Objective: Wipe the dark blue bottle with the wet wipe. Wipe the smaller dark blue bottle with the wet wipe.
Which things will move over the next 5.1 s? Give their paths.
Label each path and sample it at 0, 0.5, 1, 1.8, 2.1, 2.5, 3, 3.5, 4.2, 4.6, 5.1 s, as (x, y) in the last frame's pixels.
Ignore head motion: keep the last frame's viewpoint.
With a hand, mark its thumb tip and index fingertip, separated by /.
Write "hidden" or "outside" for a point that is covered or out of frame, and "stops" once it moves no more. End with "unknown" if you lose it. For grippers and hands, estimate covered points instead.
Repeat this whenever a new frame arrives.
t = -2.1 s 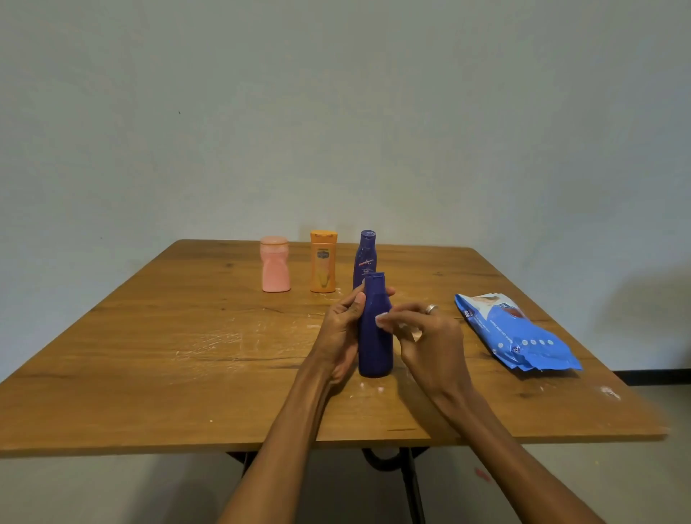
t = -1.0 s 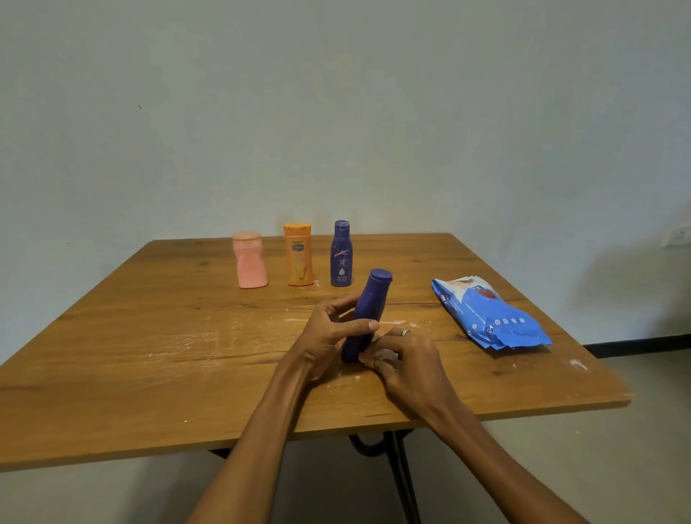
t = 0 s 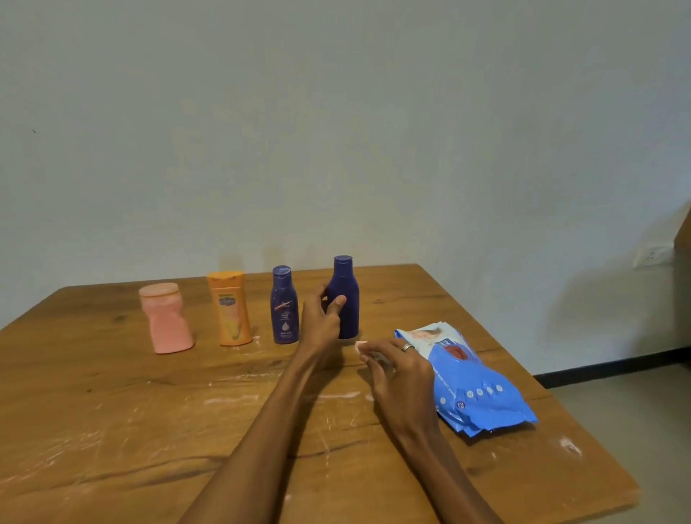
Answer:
smaller dark blue labeled bottle: (284, 306) (284, 306) (284, 306) (284, 306) (284, 306) (284, 306) (283, 304) (270, 333) (260, 367) (256, 377) (272, 374)
folded white wet wipe: (361, 347) (363, 349) (365, 348) (365, 352) (361, 354) (361, 353) (361, 352) (352, 356) (272, 348) (252, 317) (270, 347)
left hand: (340, 296)/(329, 280) (338, 303)/(328, 285) (337, 316)/(326, 290) (326, 346)/(316, 316) (287, 328)/(267, 316) (306, 319)/(261, 308) (301, 315)/(277, 307) (286, 344)/(265, 321) (249, 383)/(280, 363) (251, 391)/(281, 367) (257, 385)/(283, 368)
right hand: (365, 359)/(360, 345) (366, 359)/(364, 343) (369, 359)/(368, 344) (369, 361)/(366, 346) (367, 365)/(362, 349) (365, 364)/(362, 349) (364, 364)/(362, 348) (357, 371)/(354, 353) (287, 360)/(281, 337) (256, 334)/(261, 304) (283, 364)/(274, 336)

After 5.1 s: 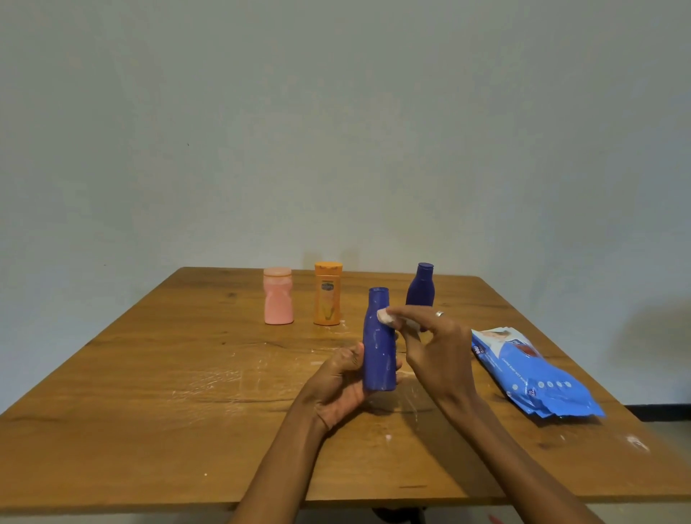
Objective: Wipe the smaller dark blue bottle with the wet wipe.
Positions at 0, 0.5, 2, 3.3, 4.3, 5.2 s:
smaller dark blue labeled bottle: (379, 340) (365, 332) (365, 334) (383, 343) (382, 343) (374, 337)
folded white wet wipe: (385, 317) (377, 348) (362, 369) (382, 294) (373, 339) (377, 334)
left hand: (368, 347)/(381, 340) (359, 346)/(372, 336) (367, 347)/(373, 343) (383, 355)/(387, 344) (376, 356)/(387, 344) (373, 349)/(376, 333)
right hand: (393, 331)/(390, 308) (385, 365)/(376, 340) (362, 383)/(359, 362) (386, 296)/(389, 287) (379, 362)/(372, 340) (387, 353)/(380, 332)

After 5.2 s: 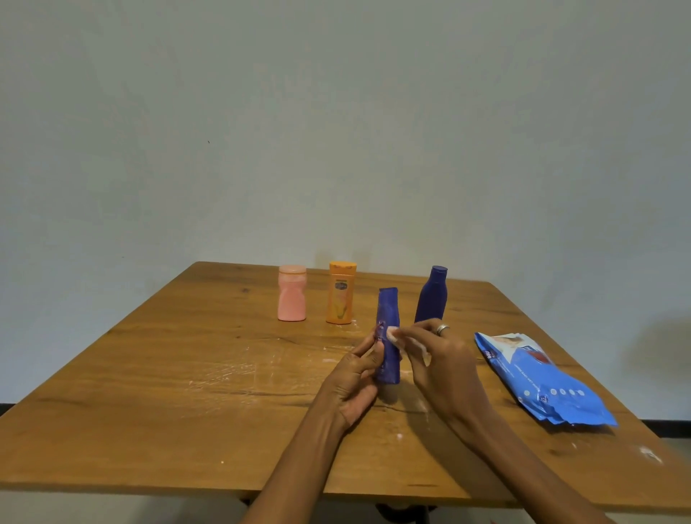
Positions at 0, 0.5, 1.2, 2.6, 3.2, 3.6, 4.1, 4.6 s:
smaller dark blue labeled bottle: (388, 337) (383, 342) (378, 342) (390, 347) (395, 354) (397, 353) (404, 357) (402, 359)
folded white wet wipe: (392, 334) (386, 342) (389, 354) (379, 372) (391, 320) (395, 325) (411, 304) (405, 309)
left hand: (387, 349)/(389, 333) (385, 354)/(387, 337) (384, 350)/(386, 344) (379, 339)/(394, 341) (385, 351)/(399, 344) (386, 348)/(399, 346) (391, 353)/(404, 350) (391, 351)/(406, 351)
right hand: (401, 353)/(395, 332) (393, 361)/(386, 338) (393, 369)/(387, 348) (389, 401)/(375, 369) (398, 333)/(394, 317) (402, 342)/(401, 321) (421, 306)/(416, 294) (415, 331)/(412, 305)

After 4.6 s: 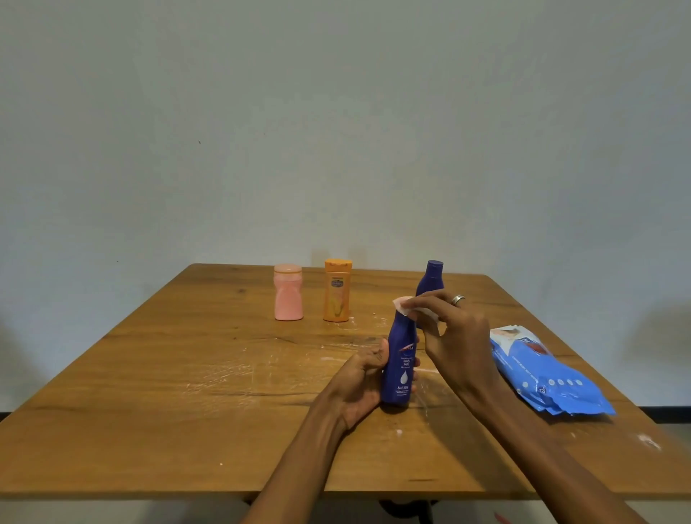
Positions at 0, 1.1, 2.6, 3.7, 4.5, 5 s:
smaller dark blue labeled bottle: (401, 354) (398, 352) (381, 337) (378, 339) (385, 344) (384, 345)
folded white wet wipe: (402, 305) (404, 302) (385, 315) (373, 299) (384, 296) (374, 363)
left hand: (389, 347)/(404, 347) (407, 350)/(409, 335) (381, 333)/(385, 319) (370, 329)/(379, 323) (382, 332)/(384, 314) (370, 319)/(382, 316)
right hand: (412, 326)/(409, 300) (412, 329)/(408, 301) (388, 333)/(386, 314) (377, 320)/(373, 297) (394, 300)/(398, 283) (380, 391)/(371, 364)

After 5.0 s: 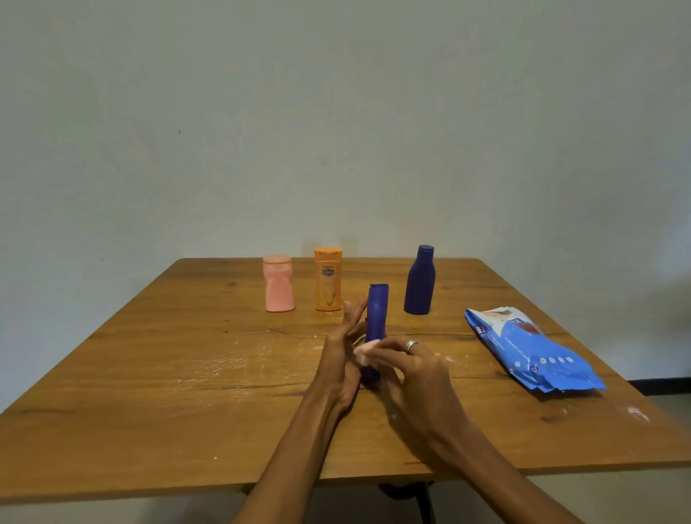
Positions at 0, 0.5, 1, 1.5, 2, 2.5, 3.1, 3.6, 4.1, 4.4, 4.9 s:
smaller dark blue labeled bottle: (375, 332) (366, 328) (370, 331) (368, 334) (370, 338) (375, 341) (370, 335) (365, 314) (371, 288) (373, 281) (373, 281)
folded white wet wipe: (365, 350) (371, 367) (382, 339) (371, 370) (379, 297) (376, 328) (385, 341) (402, 326) (400, 310) stops
left hand: (360, 306)/(372, 303) (357, 307)/(368, 309) (352, 316)/(376, 315) (350, 313)/(368, 318) (382, 310)/(388, 321) (364, 313)/(386, 315) (386, 325)/(381, 314) (369, 314)/(362, 297) (375, 291)/(366, 277) (375, 284)/(369, 271) (376, 291)/(363, 274)
right hand: (372, 378)/(362, 351) (379, 375)/(374, 361) (387, 344)/(387, 330) (375, 374)/(376, 367) (385, 299)/(387, 292) (386, 344)/(383, 321) (392, 354)/(386, 332) (411, 337)/(406, 318) (409, 319)/(404, 304) stops

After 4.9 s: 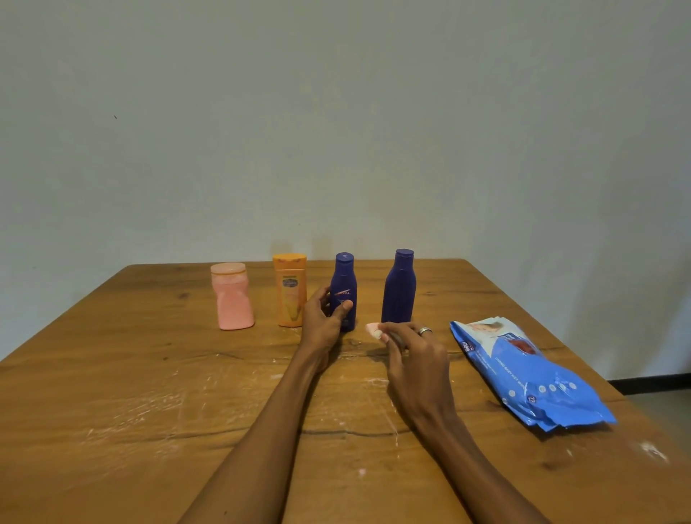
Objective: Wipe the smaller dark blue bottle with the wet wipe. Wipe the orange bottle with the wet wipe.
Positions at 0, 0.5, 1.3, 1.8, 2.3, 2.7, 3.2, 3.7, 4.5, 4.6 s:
smaller dark blue labeled bottle: (343, 292) (341, 293) (329, 294) stops
orange bottle: (289, 291) (289, 291) (289, 291) (289, 291) (289, 291) (294, 287) (282, 292) (315, 330) (326, 348) (327, 348)
folded white wet wipe: (374, 330) (374, 330) (376, 334) (343, 331) (324, 317) (330, 313) (332, 314) (338, 325) (332, 349) (334, 332)
left hand: (349, 303)/(334, 283) (352, 317)/(331, 287) (294, 330)/(296, 316) (286, 322)/(276, 309) (309, 304)/(274, 291) (312, 300)/(281, 286) (309, 305)/(282, 289) (314, 340)/(322, 329) (310, 339)/(333, 341) (310, 341)/(332, 338)
right hand: (385, 341)/(380, 321) (386, 340)/(380, 320) (388, 345)/(382, 327) (352, 343)/(347, 324) (334, 328)/(333, 309) (339, 323)/(339, 306) (341, 323)/(342, 307) (345, 337)/(346, 318) (340, 365)/(341, 341) (343, 348)/(346, 324)

